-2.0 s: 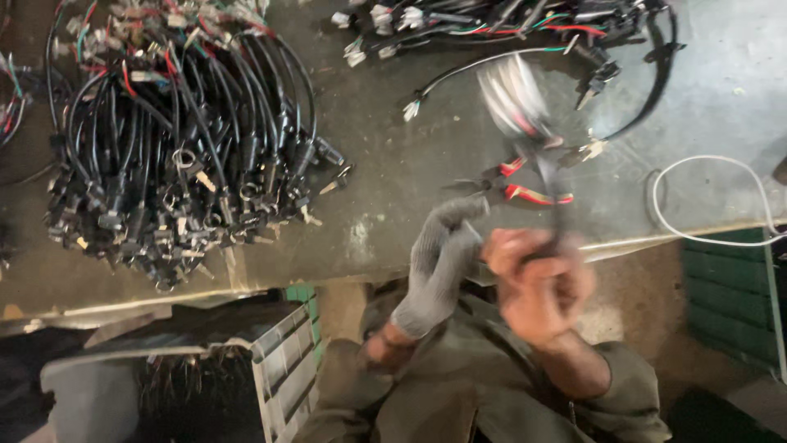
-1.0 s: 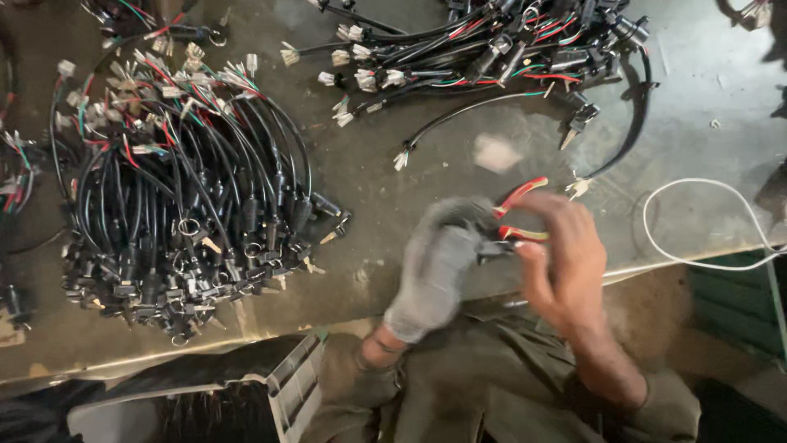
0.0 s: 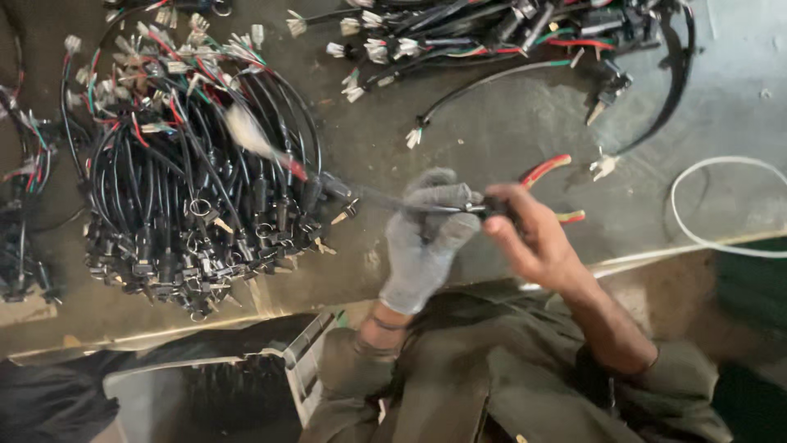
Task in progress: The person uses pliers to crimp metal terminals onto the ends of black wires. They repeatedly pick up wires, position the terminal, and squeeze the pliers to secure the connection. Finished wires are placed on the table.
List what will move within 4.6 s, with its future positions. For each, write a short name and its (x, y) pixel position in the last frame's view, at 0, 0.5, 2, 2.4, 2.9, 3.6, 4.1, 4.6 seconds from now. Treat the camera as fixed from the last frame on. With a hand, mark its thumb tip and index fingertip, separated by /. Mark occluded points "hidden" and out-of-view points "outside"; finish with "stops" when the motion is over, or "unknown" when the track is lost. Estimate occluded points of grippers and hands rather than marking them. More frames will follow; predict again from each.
red-handled pliers: (531, 191) (531, 191) (531, 191) (522, 207) (502, 237) (496, 244) (500, 252) (505, 261)
black cable with key switch: (391, 202) (382, 211) (434, 165) (451, 164) (515, 179) (470, 163) (503, 160) (541, 214)
left hand: (477, 218)/(469, 192) (486, 240)/(465, 208) (467, 229)/(470, 197) (454, 233)/(463, 215) (454, 260)/(462, 219) (481, 270)/(448, 213) (467, 255)/(455, 211) (481, 299)/(485, 238)
right hand: (497, 227)/(488, 211) (498, 237)/(489, 202) (472, 241)/(482, 202) (507, 229)/(523, 178) (497, 247)/(490, 220) (487, 254)/(500, 234) (486, 259)/(505, 245) (469, 260)/(481, 239)

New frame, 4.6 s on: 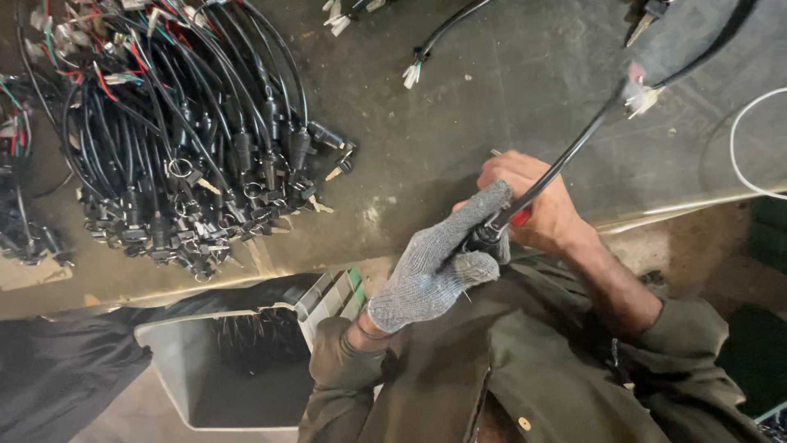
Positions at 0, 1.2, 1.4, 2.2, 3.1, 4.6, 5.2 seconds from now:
red-handled pliers: (518, 215) (534, 121) stops
black cable with key switch: (470, 9) (500, 91) (468, 112) (443, 234) (566, 251) (383, 167) (411, 150)
left hand: (489, 257)/(495, 192) (483, 170)/(476, 117) (453, 168)/(470, 157) (436, 184)/(454, 141) (542, 227)/(545, 205) (487, 201)/(479, 170) (495, 222)/(499, 179)
right hand: (479, 214)/(493, 190) (542, 141)/(564, 129) (487, 227)/(498, 194) (490, 232)/(489, 222) (782, 183)/(739, 185) (496, 200)/(493, 172) (500, 203)/(488, 203)

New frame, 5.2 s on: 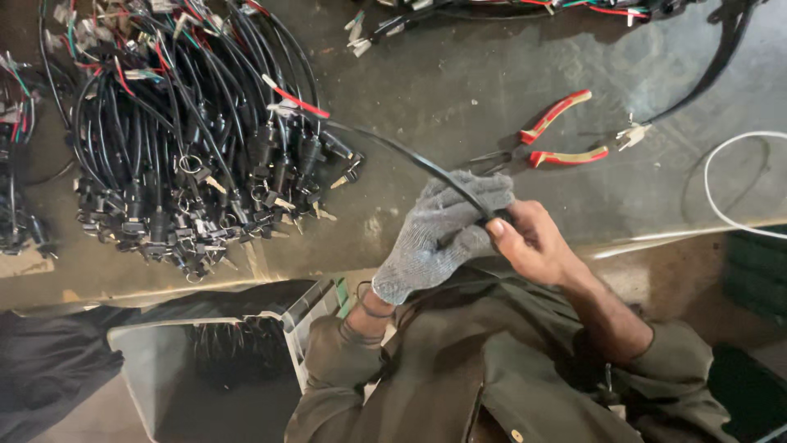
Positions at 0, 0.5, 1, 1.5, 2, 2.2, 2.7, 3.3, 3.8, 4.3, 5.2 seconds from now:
red-handled pliers: (532, 148) (532, 148) (532, 148) (578, 161) (505, 221) (511, 221) (500, 226) (517, 216) (515, 236) (541, 213) (526, 199)
black cable with key switch: (421, 161) (408, 179) (416, 124) (509, 121) (541, 160) (528, 157) (517, 128) (550, 157) (577, 196) (534, 147) (524, 159)
left hand: (491, 239)/(497, 199) (482, 246)/(485, 239) (440, 198)/(455, 174) (460, 218)/(480, 202) (454, 221)/(470, 186) (482, 269)/(465, 184) (482, 250)/(458, 187) (478, 265)/(472, 189) (481, 279)/(493, 213) (478, 253)/(467, 183) (479, 259)/(476, 196)
right hand: (494, 224)/(482, 223) (488, 250)/(471, 249) (475, 235)/(493, 171) (548, 168)/(543, 148) (500, 226)/(505, 199) (492, 227)/(501, 205) (487, 235)/(492, 209) (496, 221)/(506, 201) (508, 233)/(523, 227) (520, 184)/(544, 189) (526, 188)/(539, 178)

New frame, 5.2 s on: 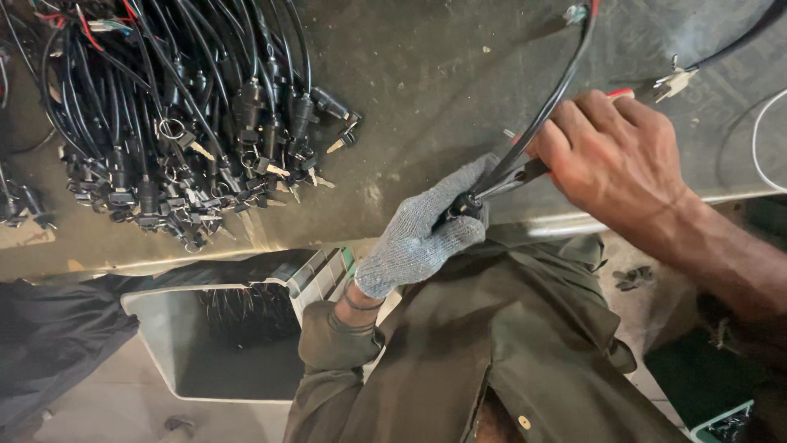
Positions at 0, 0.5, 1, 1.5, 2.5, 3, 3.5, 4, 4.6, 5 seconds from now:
red-handled pliers: (541, 164) (512, 196) (516, 209) (510, 211) (518, 180) (543, 171) (532, 194) (518, 210) (509, 214) (494, 207)
black cable with key switch: (541, 117) (538, 94) (565, 112) (545, 105) (597, 141) (512, 105) (515, 95) (527, 105) (537, 109) (534, 116)
left hand: (486, 228)/(485, 159) (494, 227)/(457, 156) (486, 228)/(471, 172) (475, 217)/(463, 162) (525, 237)/(513, 178) (488, 207)/(459, 145) (494, 215)/(452, 152) (471, 226)/(462, 175) (444, 215)/(461, 181) (449, 213)/(452, 164)
right hand: (541, 149)/(556, 138) (484, 186)/(509, 172) (497, 192)/(521, 190) (500, 216)/(521, 200) (531, 174)/(548, 177) (523, 176)/(545, 163) (518, 186)/(542, 177) (506, 206)/(527, 197) (499, 216)/(517, 206) (483, 210)/(504, 201)

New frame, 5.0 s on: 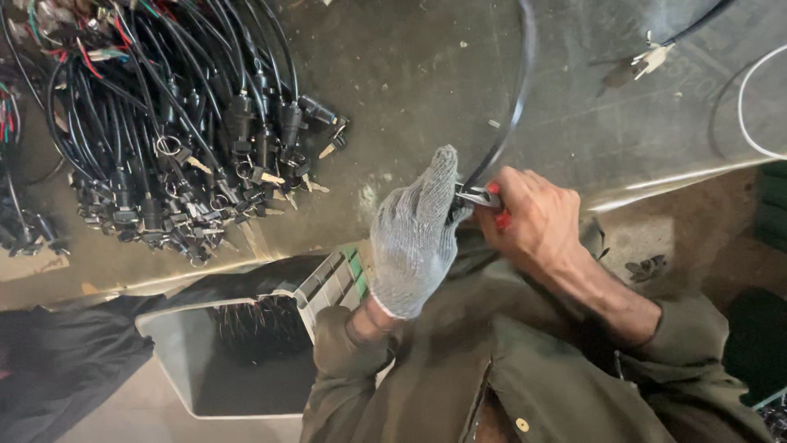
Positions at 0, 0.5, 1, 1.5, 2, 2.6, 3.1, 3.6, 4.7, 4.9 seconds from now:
red-handled pliers: (492, 201) (487, 203) (493, 204) (499, 205) (500, 213) (508, 201) (510, 201) (506, 225) hidden hidden
black cable with key switch: (519, 105) (515, 101) (565, 199) (512, 114) (597, 214) (543, 124) (569, 120) (597, 188) (588, 186) (587, 187)
left hand: (446, 209)/(442, 159) (445, 207)/(444, 162) (494, 270)/(502, 200) (471, 216)/(448, 159) (502, 275)/(512, 204) (491, 220)/(461, 158) (490, 238)/(474, 175) (505, 273)/(513, 202) (497, 261)/(506, 193) (496, 256)/(508, 191)
right hand: (481, 205)/(501, 194) (478, 209)/(492, 191) (452, 214)/(487, 202) (491, 202)/(507, 190) (459, 207)/(499, 201) (496, 192)/(511, 177) (482, 189)/(516, 184) (469, 210)/(513, 203) (477, 208)/(498, 193) (491, 207)/(503, 193)

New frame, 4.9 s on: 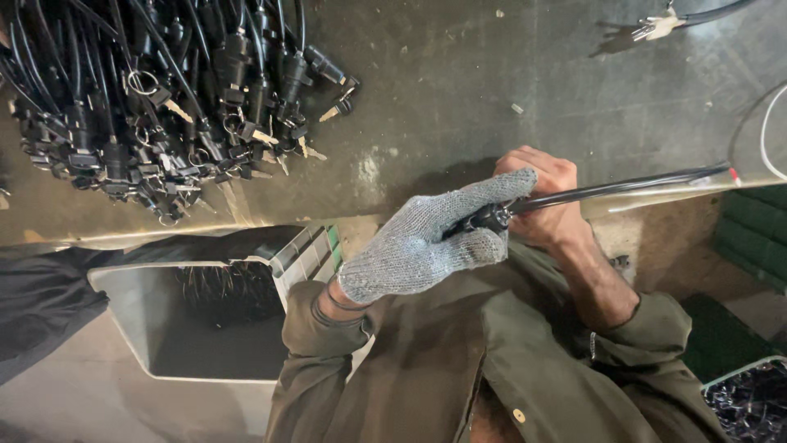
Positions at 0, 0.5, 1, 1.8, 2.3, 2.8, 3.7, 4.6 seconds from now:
red-handled pliers: hidden (519, 195) (524, 199) (518, 172) (546, 110) stops
black cable with key switch: (603, 190) (602, 204) (630, 242) (602, 171) hidden hidden hidden hidden
black cable with key switch: (719, 12) (719, 12) (719, 12) hidden hidden hidden (557, 193) (384, 199)
left hand: (498, 249)/(519, 183) (506, 237)/(497, 160) (498, 220)/(518, 188) (505, 225)/(492, 153) (321, 121)/(240, 69) (493, 167)/(496, 113) (497, 202)/(489, 180) (480, 177)/(458, 166)
right hand: (490, 195)/(504, 183) (494, 176)/(520, 175) (498, 185)/(525, 166) (492, 165)/(516, 157) unknown

